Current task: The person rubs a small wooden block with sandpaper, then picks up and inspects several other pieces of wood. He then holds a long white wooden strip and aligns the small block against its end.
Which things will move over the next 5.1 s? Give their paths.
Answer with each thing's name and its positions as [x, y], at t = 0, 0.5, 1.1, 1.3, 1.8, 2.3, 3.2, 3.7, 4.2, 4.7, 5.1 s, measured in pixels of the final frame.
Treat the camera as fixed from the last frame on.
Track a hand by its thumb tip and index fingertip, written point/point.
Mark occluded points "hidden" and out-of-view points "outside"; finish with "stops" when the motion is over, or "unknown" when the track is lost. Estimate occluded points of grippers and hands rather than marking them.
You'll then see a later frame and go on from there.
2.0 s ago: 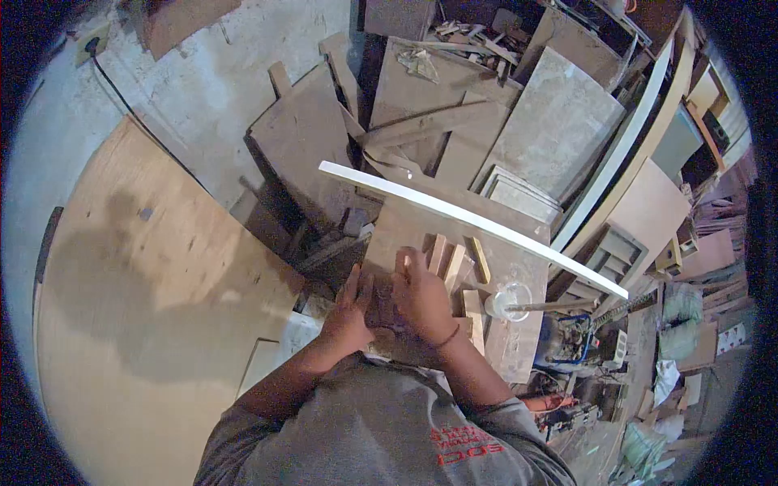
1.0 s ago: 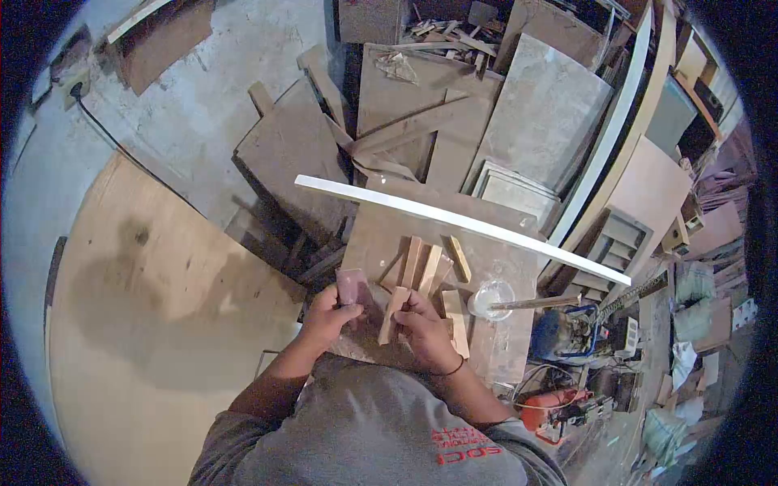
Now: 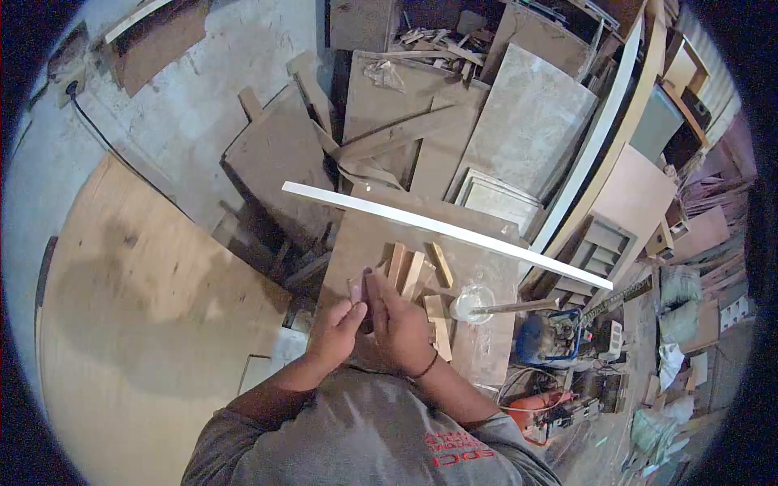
small wooden block: [373, 298] [357, 295] [356, 304] [365, 295] [347, 293] hidden hidden [345, 311] [342, 286] [325, 280] [347, 286]
reddish-purple sandpaper: [361, 295] [344, 294] [345, 302] [355, 309] [339, 299] [336, 277] [328, 272] [333, 290] [331, 301] [318, 288] [311, 279]
left hand: [357, 302]/[361, 309] [356, 312]/[356, 302] [350, 321]/[357, 309] [352, 328]/[363, 309] [340, 316]/[354, 294] [334, 296]/[341, 275] [318, 276]/[332, 256] [326, 282]/[338, 281] [328, 310]/[340, 303] [321, 303]/[331, 294] [300, 281]/[319, 260]
right hand: [374, 306]/[375, 272] [357, 311]/[357, 276] [360, 311]/[361, 284] [360, 303]/[363, 274] [343, 287]/[347, 260] [360, 278]/[364, 253] [370, 271]/[386, 242] [345, 308]/[351, 298] [336, 290]/[346, 269] [324, 283]/[332, 261] [344, 291]/[349, 276]

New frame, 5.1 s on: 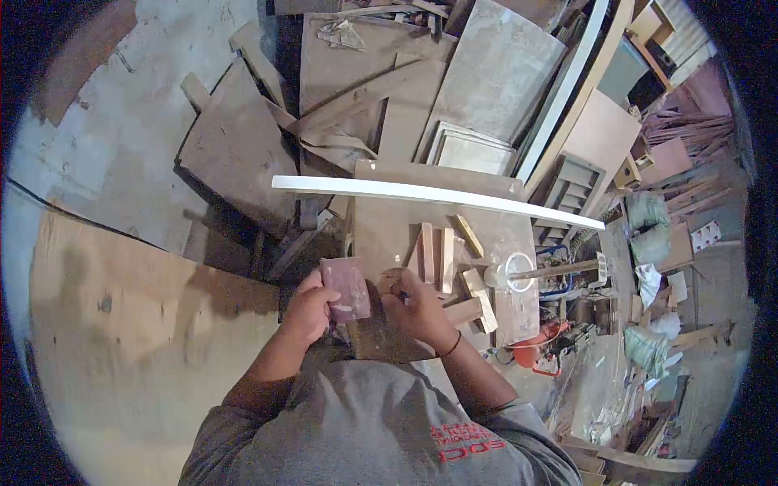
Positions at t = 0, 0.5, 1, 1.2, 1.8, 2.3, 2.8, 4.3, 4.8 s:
small wooden block: [391, 287] [425, 286] [377, 301] [378, 301] [382, 293] [383, 287] [379, 296] [375, 297] [383, 283]
reddish-purple sandpaper: [345, 289] [383, 292] [368, 292] [367, 294] [372, 291] stops
left hand: [337, 297]/[345, 264] [378, 305]/[380, 273] [356, 302]/[350, 261] [355, 308]/[351, 277] [363, 305]/[363, 273] [361, 306]/[370, 267] [362, 309]/[372, 268] [358, 316]/[368, 269] [362, 316]/[373, 267]
right hand: [389, 294]/[390, 275] [421, 280]/[429, 261] [377, 301]/[379, 280] [382, 302]/[386, 274] [383, 320]/[382, 275] [381, 314]/[382, 274] [377, 320]/[377, 288] [377, 318]/[375, 286] [380, 306]/[385, 278]

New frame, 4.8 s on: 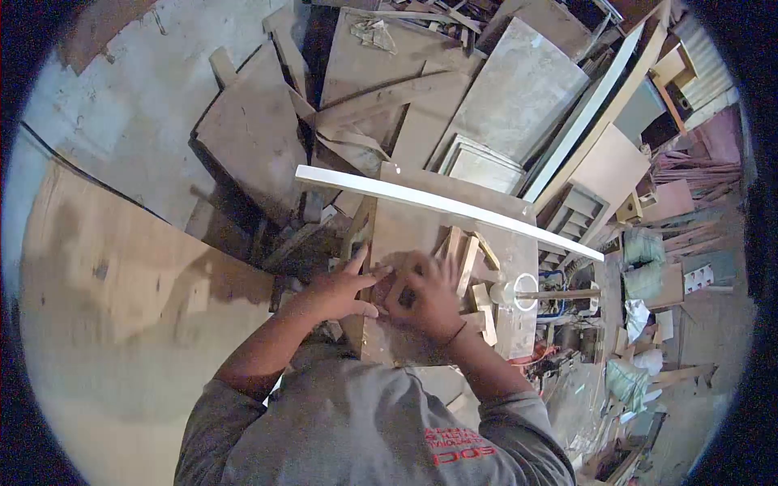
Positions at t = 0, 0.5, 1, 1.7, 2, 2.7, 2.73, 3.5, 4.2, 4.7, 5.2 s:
small wooden block: [397, 287] [404, 278] [392, 294] [394, 296] [393, 297] [393, 298] [400, 285] [384, 310] [403, 287] [390, 301] [383, 308]
right hand: [392, 309]/[400, 281] [396, 295]/[406, 264] [386, 321]/[390, 286] [388, 324]/[392, 300] [391, 317]/[392, 291] [391, 317]/[393, 292] [393, 311]/[397, 286] [387, 334]/[388, 307] [393, 317]/[396, 290] [385, 320]/[389, 295] [385, 332]/[382, 303]

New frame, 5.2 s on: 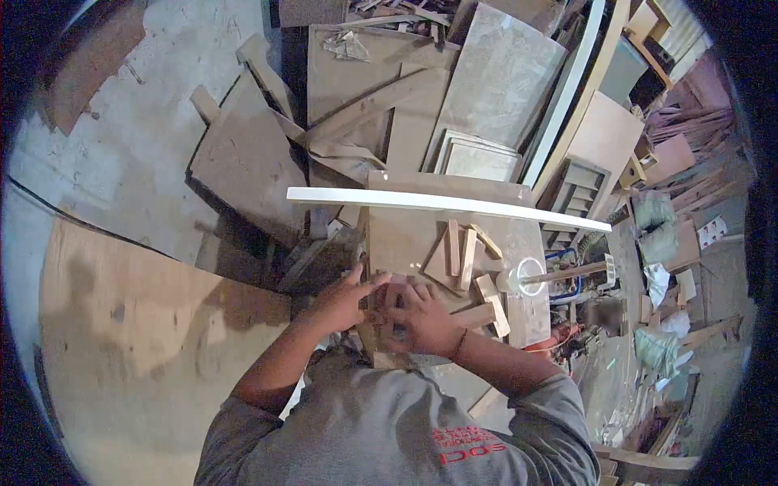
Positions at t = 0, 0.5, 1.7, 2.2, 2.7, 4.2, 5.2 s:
small wooden block: [389, 313] [398, 291] [390, 309] [401, 289] [401, 295] [401, 296] [413, 303]
right hand: [394, 336]/[386, 308] [395, 314]/[398, 288] [395, 335]/[390, 309] [401, 311]/[403, 283] [402, 313]/[403, 283] [400, 314]/[403, 284] [457, 309]/[405, 287]

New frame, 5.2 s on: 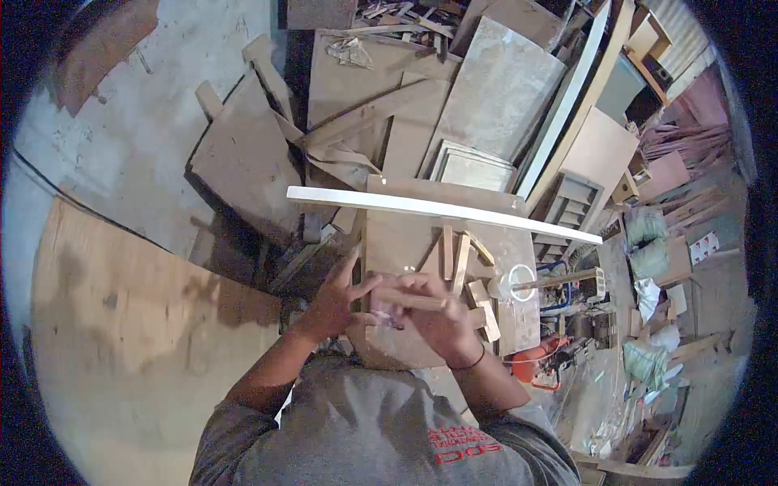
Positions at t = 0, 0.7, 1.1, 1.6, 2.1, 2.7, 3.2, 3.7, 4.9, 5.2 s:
small wooden block: [410, 299] [413, 326] [414, 319] [392, 302] [399, 304] [403, 292] [407, 290] [387, 304] [409, 302] [393, 308]
reddish-purple sandpaper: [387, 304] [387, 304] [387, 304] [387, 304] [387, 304] [394, 294] [395, 291] [374, 301] [387, 304] [384, 303]
left hand: [377, 319]/[380, 278] [392, 335]/[394, 316] [389, 337]/[406, 321] [383, 323]/[375, 300] [395, 321]/[392, 305] [379, 308]/[387, 280] [387, 307]/[381, 279] [362, 299]/[352, 289] [374, 318]/[375, 286] [375, 318]/[367, 279]
right hand: [452, 304]/[402, 284] [466, 313]/[401, 316] [456, 304]/[401, 311] [397, 341]/[434, 280] [398, 339]/[402, 298] [406, 320]/[405, 285] [408, 313]/[406, 284] [388, 326]/[383, 296] [409, 328]/[405, 291] [397, 333]/[392, 292]

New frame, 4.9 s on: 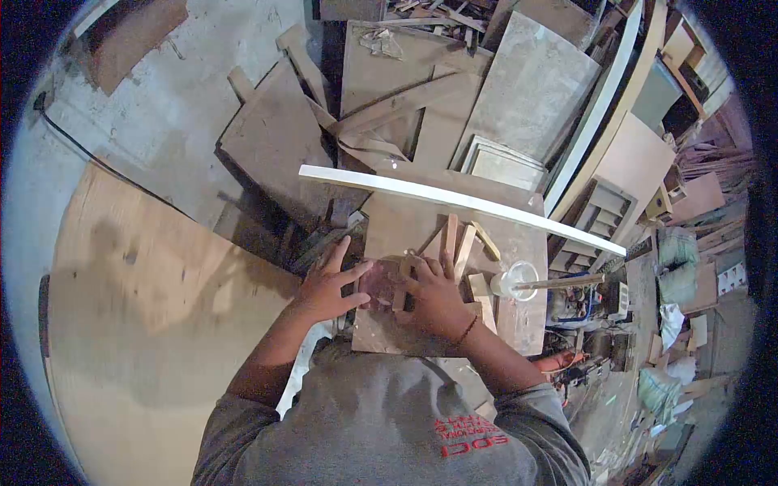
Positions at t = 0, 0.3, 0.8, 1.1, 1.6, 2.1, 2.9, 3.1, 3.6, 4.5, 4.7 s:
small wooden block: [401, 286] [385, 289] [376, 290] [376, 289] [385, 293] [383, 290] [379, 277] [368, 294] [365, 300] [378, 276] [369, 291]
left hand: [366, 297]/[370, 265] [367, 297]/[364, 258] [361, 304]/[351, 295] [358, 297]/[353, 298] [361, 299]/[365, 264] [361, 299]/[368, 264] [358, 303]/[368, 265] [358, 302]/[367, 264] [355, 299]/[366, 265] [355, 287]/[359, 267] [354, 286]/[359, 267]
right hand: [398, 312]/[398, 274] [386, 315]/[386, 273] [378, 315]/[371, 279] [377, 314]/[373, 280] [389, 316]/[382, 282] [385, 315]/[383, 274] [375, 302]/[379, 272] [370, 314]/[369, 285] [366, 323]/[363, 294] [378, 297]/[378, 264] [374, 311]/[364, 279]

